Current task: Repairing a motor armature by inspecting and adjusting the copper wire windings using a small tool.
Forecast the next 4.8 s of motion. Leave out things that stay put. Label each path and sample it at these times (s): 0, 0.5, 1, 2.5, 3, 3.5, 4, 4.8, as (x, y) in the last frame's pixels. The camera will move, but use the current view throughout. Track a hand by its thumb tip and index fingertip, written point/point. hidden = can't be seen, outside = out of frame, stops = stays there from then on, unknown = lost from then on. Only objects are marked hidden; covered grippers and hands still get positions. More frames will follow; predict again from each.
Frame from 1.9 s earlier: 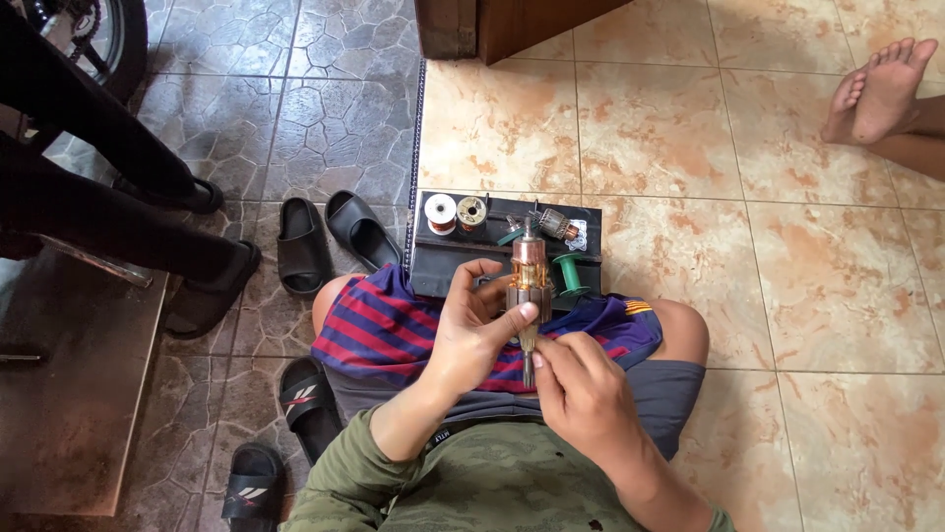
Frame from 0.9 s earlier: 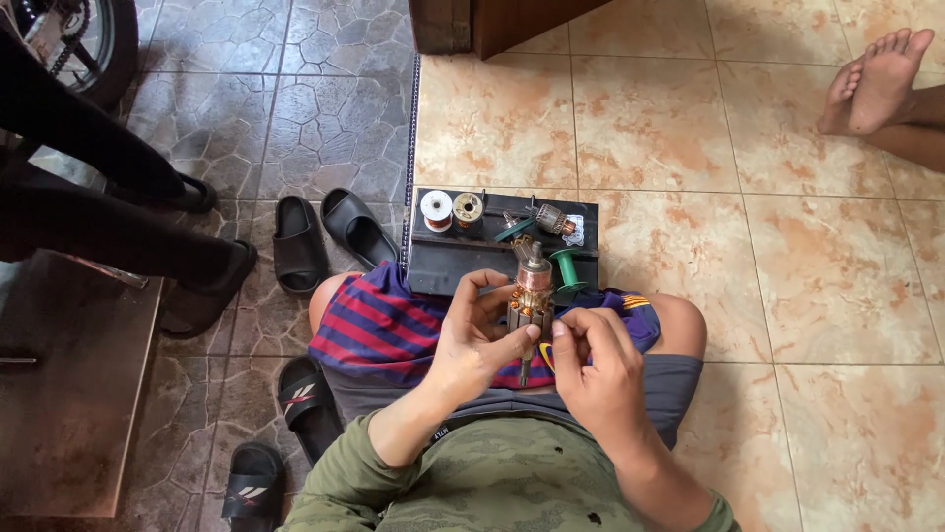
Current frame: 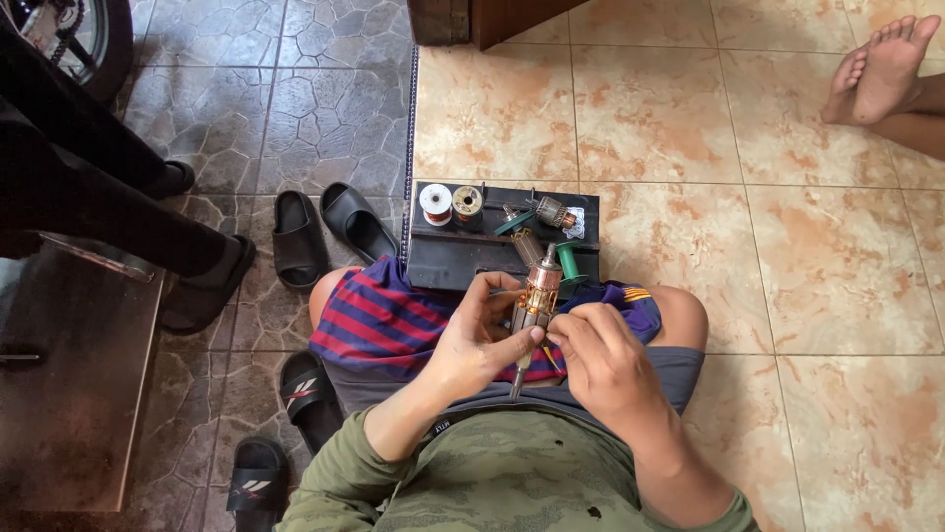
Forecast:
copper-wound motor armature: (534, 312) (531, 309) (520, 296) (526, 296) (522, 292) (533, 313) (532, 308) (540, 309)
left hand: (541, 334)/(519, 296) (538, 338)/(513, 291) (515, 309)/(495, 275) (536, 320)/(502, 279) (524, 310)/(494, 280) (538, 335)/(514, 301) (538, 328)/(505, 293) (546, 332)/(511, 295)
right hand: (562, 331)/(557, 332) (563, 314)/(560, 313) (552, 344)/(551, 332) (555, 316)/(548, 317) (535, 341)/(535, 343) (554, 312)/(553, 311) (559, 311)/(558, 306) (571, 313)/(567, 310)

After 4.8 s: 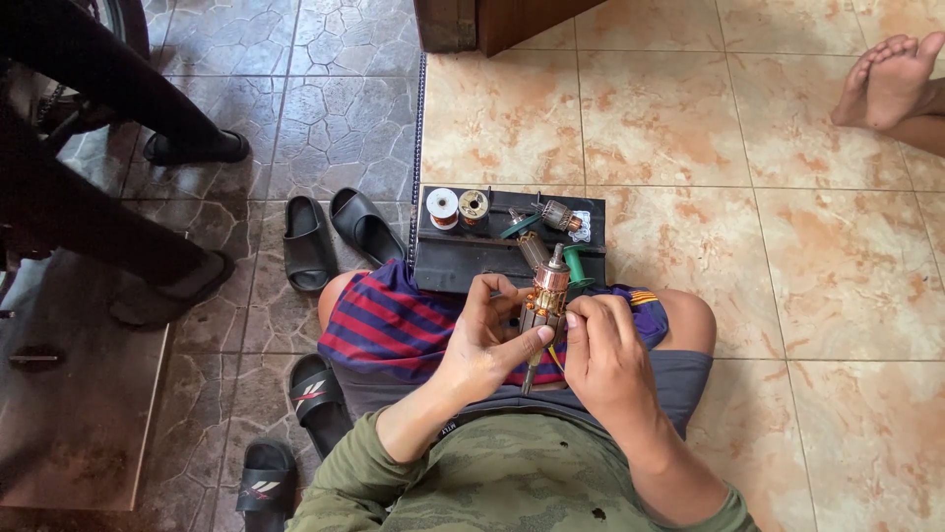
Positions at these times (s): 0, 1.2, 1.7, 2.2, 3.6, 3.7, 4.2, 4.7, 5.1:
copper-wound motor armature: (543, 310) (544, 311) (542, 308) (538, 306) (522, 288) (524, 288) (530, 287) (537, 300) (541, 307)
left hand: (550, 334)/(515, 297) (549, 333)/(516, 295) (547, 329)/(515, 293) (545, 327)/(512, 294) (522, 300)/(491, 282) (522, 301)/(493, 283) (525, 301)/(499, 283) (539, 317)/(508, 294) (544, 325)/(517, 296)
right hand: (574, 314)/(570, 312) (577, 315)/(573, 313) (574, 316)/(572, 313) (567, 315)/(567, 314) (543, 349)/(541, 341) (546, 348)/(546, 339) (550, 346)/(551, 363) (553, 340)/(548, 341) (567, 312)/(559, 310)

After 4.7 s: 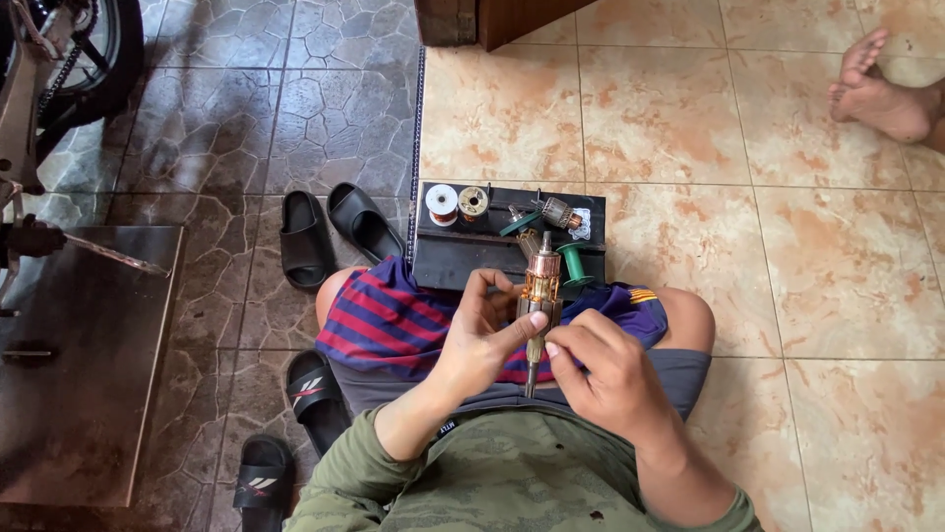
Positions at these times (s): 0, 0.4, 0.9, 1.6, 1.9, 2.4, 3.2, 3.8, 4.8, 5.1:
left hand: (540, 319)/(509, 295) (545, 327)/(518, 298) (543, 325)/(513, 299) (525, 309)/(497, 292) (532, 314)/(503, 295) (539, 326)/(515, 298) (540, 324)/(515, 299) (532, 311)/(501, 291) (539, 338)/(514, 314) (535, 332)/(508, 308)
right hand: (555, 342)/(550, 343) (570, 315)/(561, 312) (566, 311)/(564, 312) (548, 338)/(542, 337) (548, 344)/(545, 344) (565, 318)/(562, 319) (552, 320)/(554, 331) (533, 358)/(528, 367) (559, 311)/(558, 316) (559, 313)/(559, 314)

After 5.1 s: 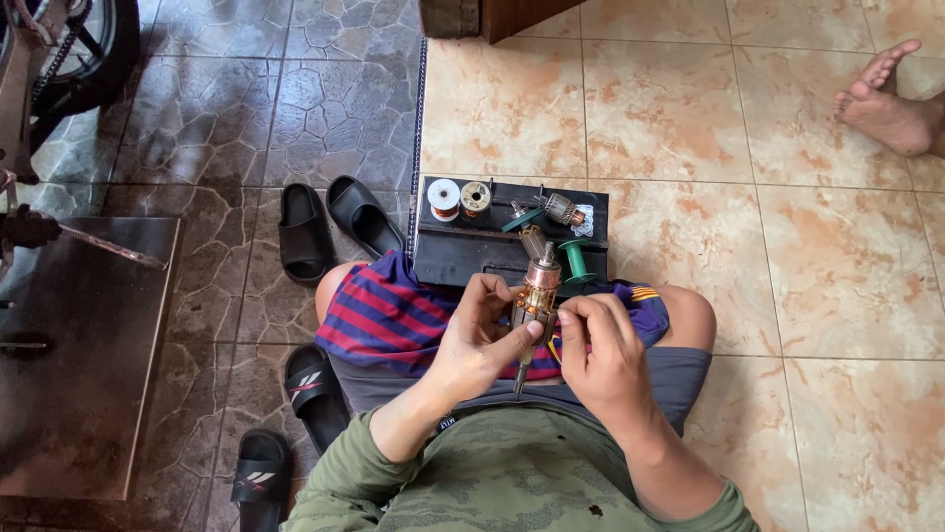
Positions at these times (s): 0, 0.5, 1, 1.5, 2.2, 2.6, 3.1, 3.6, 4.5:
copper-wound motor armature: (534, 307) (520, 288) (534, 306) (532, 314) (522, 298) (522, 291) (532, 316) (526, 304) (530, 300)
left hand: (539, 329)/(512, 304) (515, 302)/(490, 288) (536, 321)/(509, 299) (536, 336)/(513, 309) (520, 314)/(496, 296) (519, 305)/(494, 290) (535, 336)/(513, 311) (528, 323)/(495, 304) (529, 317)/(499, 301)
right hand: (564, 310)/(564, 311) (540, 348)/(543, 340) (554, 327)/(549, 323) (554, 309)/(558, 309) (549, 324)/(550, 320) (534, 341)/(533, 341) (550, 311)/(551, 307) (560, 315)/(558, 316) (551, 340)/(545, 337)

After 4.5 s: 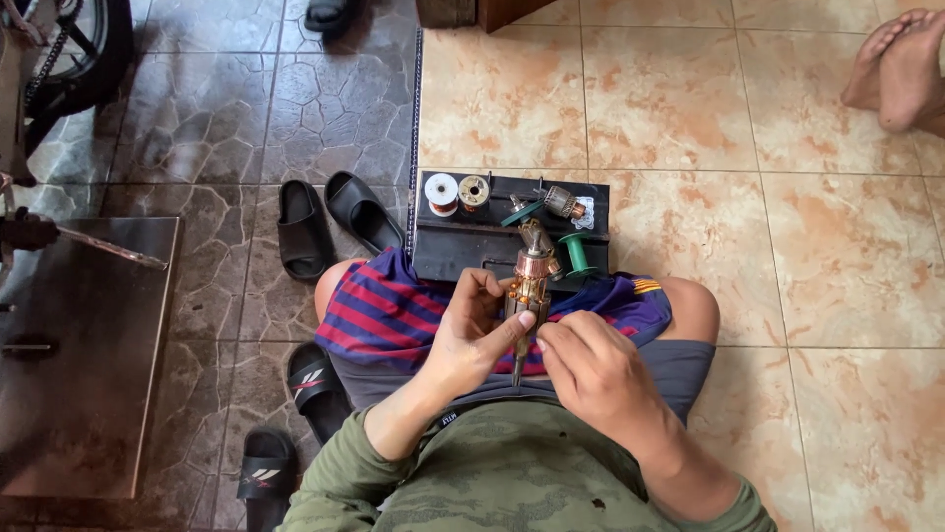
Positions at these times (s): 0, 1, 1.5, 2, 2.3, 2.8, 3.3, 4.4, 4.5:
copper-wound motor armature: (527, 299) (536, 313) (532, 299) (539, 311) (544, 322) (537, 315) (522, 294) (538, 308) (540, 315)
left hand: (527, 316)/(496, 300) (540, 332)/(516, 310) (523, 309)/(501, 301) (539, 325)/(509, 315) (549, 347)/(521, 323) (544, 337)/(508, 313) (520, 308)/(487, 300) (544, 326)/(519, 308) (541, 332)/(517, 313)
right hand: (549, 339)/(543, 336) (551, 325)/(549, 323) (553, 355)/(554, 352) (556, 342)/(563, 338) (558, 323)/(561, 318) (566, 321)/(563, 319) (544, 347)/(545, 340) (552, 341)/(553, 332) (556, 333)/(558, 325)

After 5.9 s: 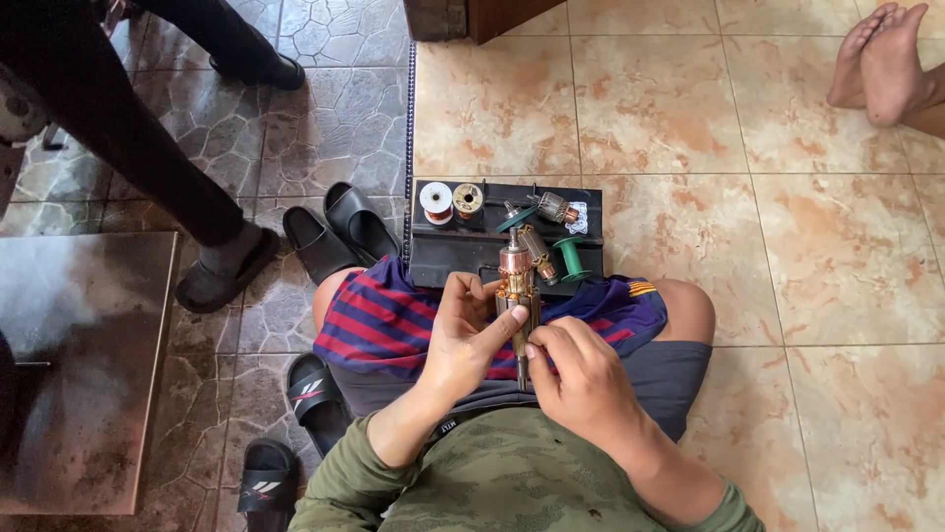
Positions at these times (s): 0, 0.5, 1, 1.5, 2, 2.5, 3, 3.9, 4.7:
copper-wound motor armature: (518, 299) (528, 319) (525, 318) (502, 293) (519, 308) (522, 319) (521, 314) (514, 305) (524, 318)
left hand: (519, 313)/(481, 304) (537, 339)/(505, 318) (536, 340)/(500, 316) (497, 310)/(469, 298) (521, 327)/(488, 308) (536, 342)/(506, 320) (529, 335)/(497, 317) (515, 324)/(477, 310) (538, 342)/(504, 320)
right hand: (533, 345)/(534, 343) (555, 317)/(548, 316) (554, 317)/(551, 315) (541, 348)/(539, 340) (530, 354)/(528, 352) (541, 323)/(541, 321) (553, 316)/(550, 317) (542, 339)/(542, 335) (545, 324)/(542, 321)

